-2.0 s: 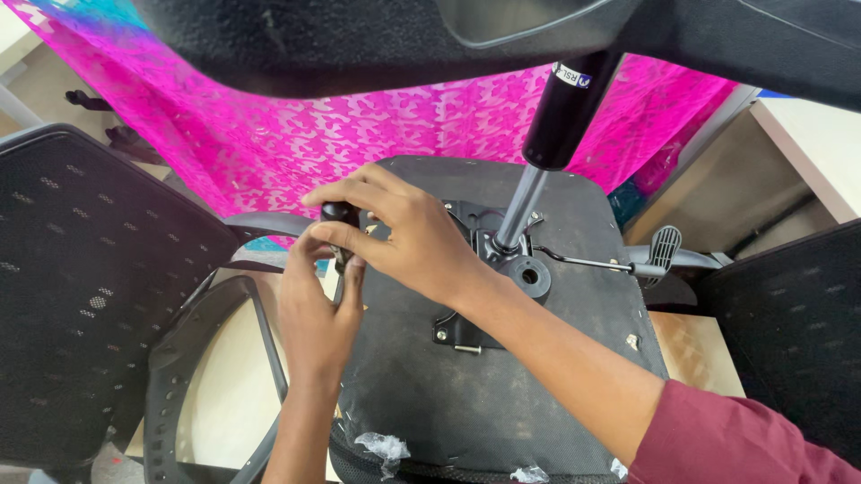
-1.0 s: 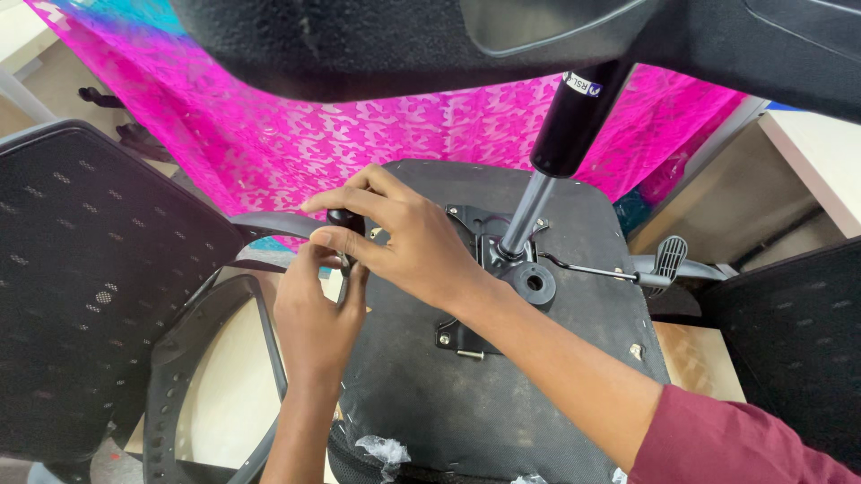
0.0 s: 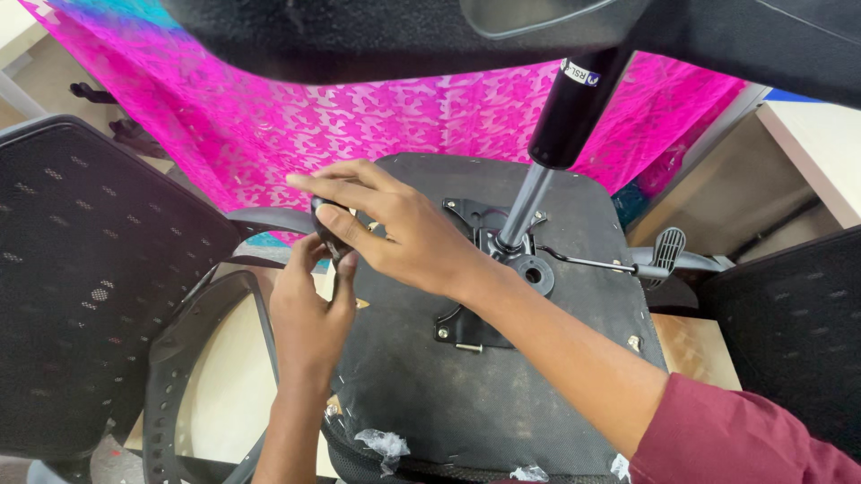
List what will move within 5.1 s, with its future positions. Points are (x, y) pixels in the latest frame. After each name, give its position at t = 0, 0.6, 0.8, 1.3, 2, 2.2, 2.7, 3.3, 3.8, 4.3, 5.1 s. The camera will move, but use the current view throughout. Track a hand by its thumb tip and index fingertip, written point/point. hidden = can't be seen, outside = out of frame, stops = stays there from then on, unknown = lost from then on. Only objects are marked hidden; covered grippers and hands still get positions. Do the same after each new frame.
black-handled screwdriver: (332, 234) (338, 226) (344, 225) (335, 233) (338, 242) (333, 235) (337, 234) (326, 244) (334, 241) (342, 242) (436, 155)
left hand: (354, 258)/(326, 232) (355, 254)/(328, 233) (356, 258)/(327, 236) (356, 254)/(329, 234) (357, 254)/(326, 232) (350, 256)/(325, 237) (349, 264)/(321, 245) (343, 262)/(320, 240) (350, 263)/(324, 246) (365, 280)/(336, 256) (472, 345)/(462, 326)
right hand: (317, 215)/(285, 175) (320, 229)/(297, 183) (319, 232)/(305, 197) (320, 217)/(287, 168) (307, 234)/(283, 202) (314, 218)/(289, 172) (317, 241)/(298, 204) (304, 234)/(281, 199) (313, 237)/(292, 206) (314, 239)/(312, 198) (423, 123)/(447, 110)

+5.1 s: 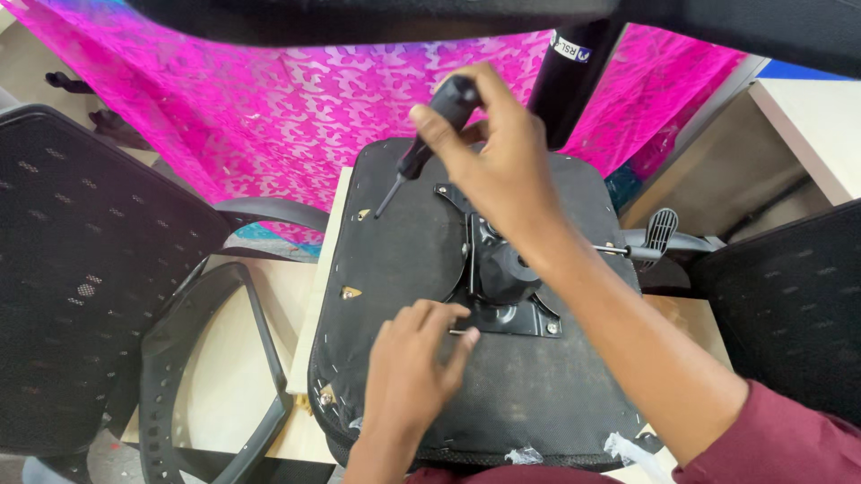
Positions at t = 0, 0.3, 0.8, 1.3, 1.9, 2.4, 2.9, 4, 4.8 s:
black-handled screwdriver: (425, 142) (460, 147) (432, 127) (385, 132) (363, 141) (358, 148) (363, 142) (368, 137) (345, 141)
silver bolt: (460, 332) (468, 337) (372, 245) (353, 208) (341, 215) stops
left hand: (466, 334)/(456, 316) (477, 345)/(472, 329) (376, 233)/(369, 230) (356, 209)/(352, 200) (356, 206)/(348, 202) stops
right hand: (411, 110)/(436, 96) (462, 115)/(483, 106) (428, 107)/(451, 84) (376, 107)/(397, 78) (343, 122)/(368, 95) (338, 127)/(351, 85) (344, 105)/(366, 98) (352, 91)/(379, 92) (319, 97)/(328, 92)

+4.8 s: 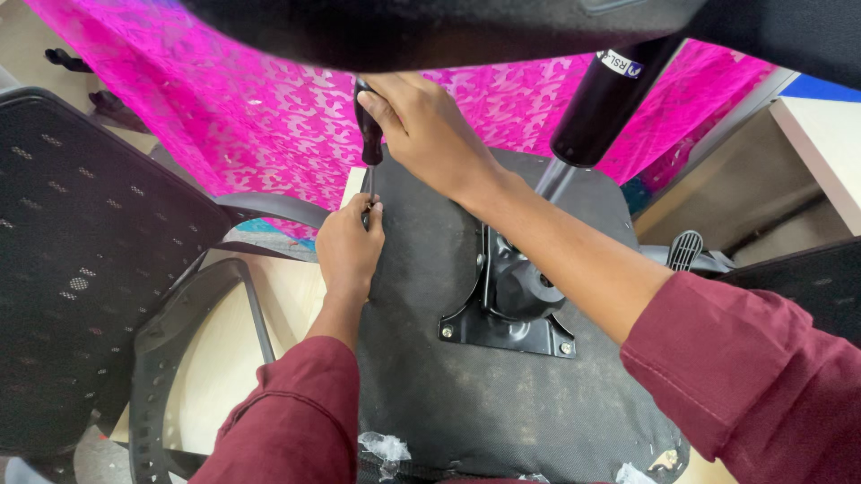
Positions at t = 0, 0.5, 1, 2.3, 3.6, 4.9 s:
left hand: (376, 204)/(371, 202) (377, 206)/(373, 203) (376, 207)/(373, 205) (390, 146)/(355, 130) (385, 149)/(365, 129) (388, 150)/(361, 137)
right hand: (355, 97)/(361, 91) (346, 98)/(356, 99) (356, 112)/(377, 110) (358, 100)/(364, 80) (360, 99)/(378, 110) (358, 109)/(366, 89)

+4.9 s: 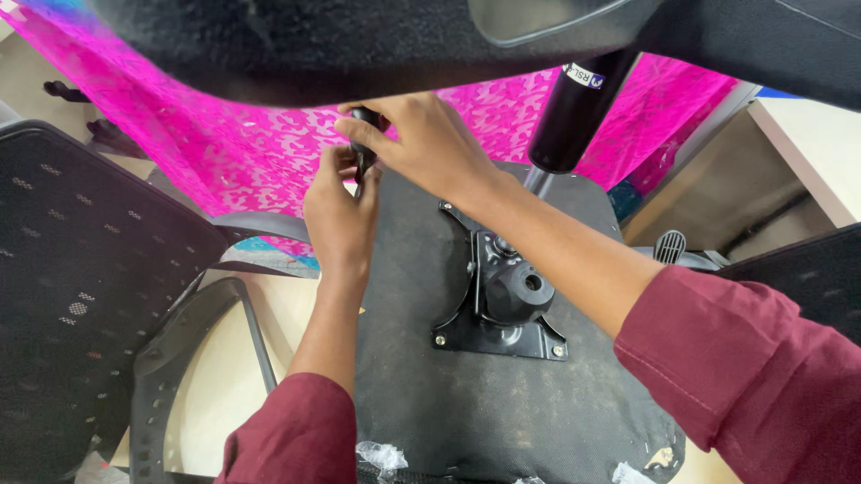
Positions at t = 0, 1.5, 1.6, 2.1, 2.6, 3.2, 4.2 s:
left hand: (377, 165)/(350, 153) (383, 166)/(358, 136) (384, 169)/(352, 145) (377, 165)/(357, 143) (382, 170)/(353, 150) (379, 169)/(357, 144) (387, 169)/(361, 145)
right hand: (344, 127)/(352, 107) (349, 125)/(332, 92) (351, 132)/(352, 108) (351, 126)/(332, 92) (358, 139)/(354, 117) (352, 135)/(332, 102) (356, 139)/(344, 116)

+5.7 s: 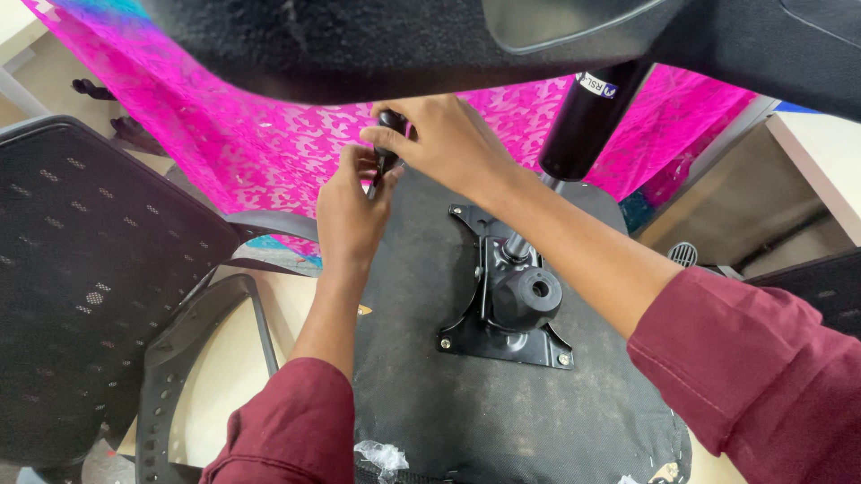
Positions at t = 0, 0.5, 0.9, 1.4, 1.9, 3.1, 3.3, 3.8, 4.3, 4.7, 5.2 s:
left hand: (396, 170)/(370, 156) (393, 167)/(368, 138) (400, 173)/(368, 150) (388, 168)/(370, 146) (395, 171)/(366, 141) (396, 168)/(371, 141) (401, 169)/(369, 134) (391, 168)/(372, 147) (402, 168)/(379, 137) (395, 166)/(376, 134) (396, 170)/(366, 138)
right hand: (374, 139)/(381, 120) (365, 141)/(355, 108) (374, 140)/(374, 116) (361, 143)/(359, 99) (369, 145)/(367, 119) (371, 154)/(372, 107) (374, 150)/(373, 121) (368, 148)/(371, 107) (379, 147)/(366, 116) (375, 148)/(360, 115) (377, 155)/(389, 124)

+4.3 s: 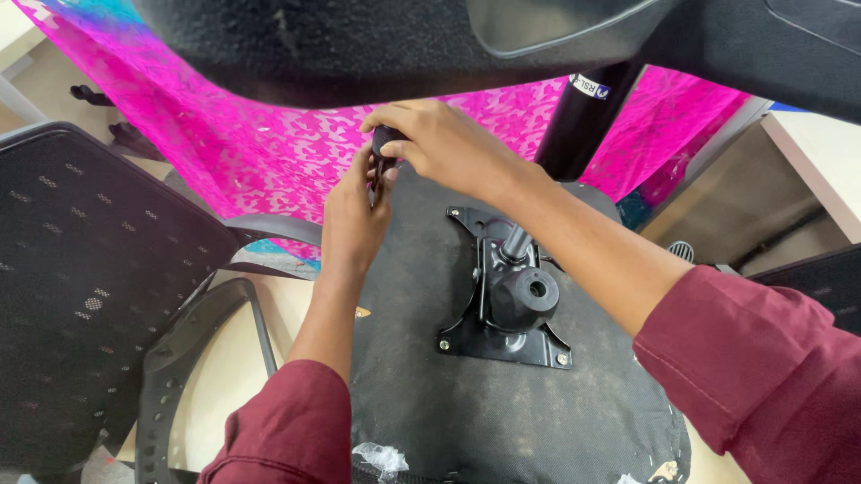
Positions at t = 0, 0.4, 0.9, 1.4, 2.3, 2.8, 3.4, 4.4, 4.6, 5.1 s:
left hand: (399, 170)/(376, 139) (392, 168)/(373, 137) (393, 172)/(364, 140) (393, 166)/(369, 135) (400, 174)/(366, 142) (396, 172)/(372, 149) (391, 169)/(372, 143) (391, 168)/(367, 136) (391, 167)/(362, 135) (383, 175)/(369, 157)
right hand: (376, 149)/(362, 119) (372, 151)/(357, 119) (375, 158)/(386, 127) (361, 158)/(354, 104) (370, 169)/(387, 144) (368, 150)/(402, 134) (368, 156)/(362, 112) (363, 160)/(376, 135) (371, 156)/(354, 127) (374, 143)/(358, 108)

